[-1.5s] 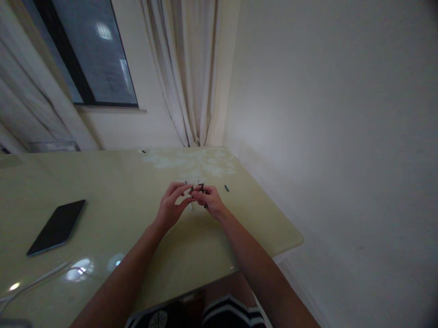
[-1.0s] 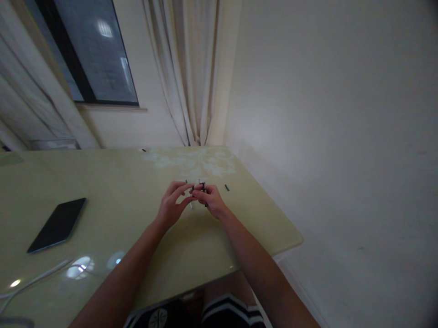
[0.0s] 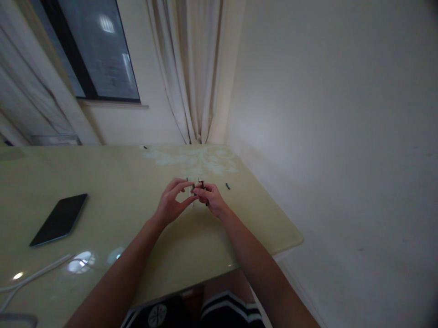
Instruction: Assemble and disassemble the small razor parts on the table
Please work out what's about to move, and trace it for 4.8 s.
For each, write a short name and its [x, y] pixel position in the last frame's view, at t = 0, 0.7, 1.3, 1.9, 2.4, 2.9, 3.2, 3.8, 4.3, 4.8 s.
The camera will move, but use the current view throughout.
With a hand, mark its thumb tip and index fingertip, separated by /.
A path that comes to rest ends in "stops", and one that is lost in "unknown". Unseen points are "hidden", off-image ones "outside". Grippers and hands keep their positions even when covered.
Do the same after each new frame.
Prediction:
black and silver razor handle: [205, 193] [200, 193] [200, 191] [199, 189] [198, 190] [200, 191] [200, 190] [201, 188] [236, 176] [238, 181]
small white brush with dark bristles: [191, 195] [191, 195] [191, 195] [191, 195] [191, 195] [191, 195] [191, 195] [191, 195] [190, 191] [195, 184]
left hand: [196, 196]/[194, 184] [190, 187]/[189, 198] [187, 189]/[191, 184] [188, 191]/[188, 181] [188, 192]/[188, 181] [189, 194]/[188, 185] [191, 193]/[190, 185] [191, 190]/[191, 182] [196, 196]/[188, 202] [194, 194]/[190, 201]
right hand: [194, 191]/[193, 191] [189, 193]/[191, 193] [193, 193]/[194, 184] [193, 190]/[198, 190] [194, 190]/[197, 190] [193, 190]/[197, 191] [193, 191]/[198, 192] [194, 189]/[198, 190] [230, 176]/[230, 178] [232, 176]/[232, 182]

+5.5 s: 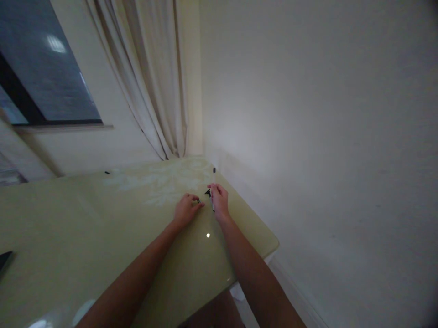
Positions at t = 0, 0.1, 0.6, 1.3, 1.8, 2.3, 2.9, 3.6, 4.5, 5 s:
small white brush with dark bristles: [214, 185] [208, 184] [167, 207] [176, 206] [175, 204] [171, 210] [170, 207] [171, 209] [171, 211] [171, 207]
razor blade cartridge: [198, 201] [190, 209] [156, 215] [173, 220] [157, 210] stops
left hand: [202, 203]/[199, 200] [193, 211]/[190, 206] [163, 215]/[156, 208] [171, 222]/[169, 210] [159, 214]/[158, 204] stops
right hand: [212, 182]/[205, 188] [206, 186]/[202, 186] [159, 211]/[164, 218] [170, 212]/[173, 216] [172, 203]/[170, 205] [168, 209]/[165, 210] [170, 208]/[168, 210] [171, 210]/[170, 214] [170, 210]/[170, 213] [172, 209]/[170, 210]

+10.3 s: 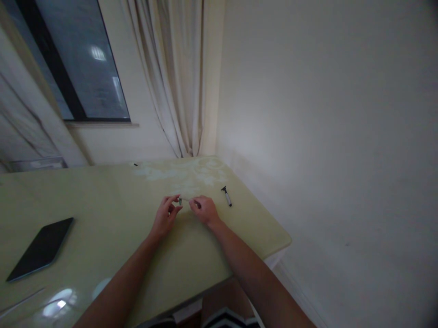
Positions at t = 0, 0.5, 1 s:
small white brush with dark bristles: [192, 202] [194, 199] [238, 189]
razor blade cartridge: [180, 201] [177, 200] [199, 207]
left hand: [180, 205]/[180, 196] [178, 204]/[177, 195] [199, 209]/[200, 201]
right hand: [191, 201]/[192, 206] [193, 199]/[194, 204] [239, 191]/[235, 189]

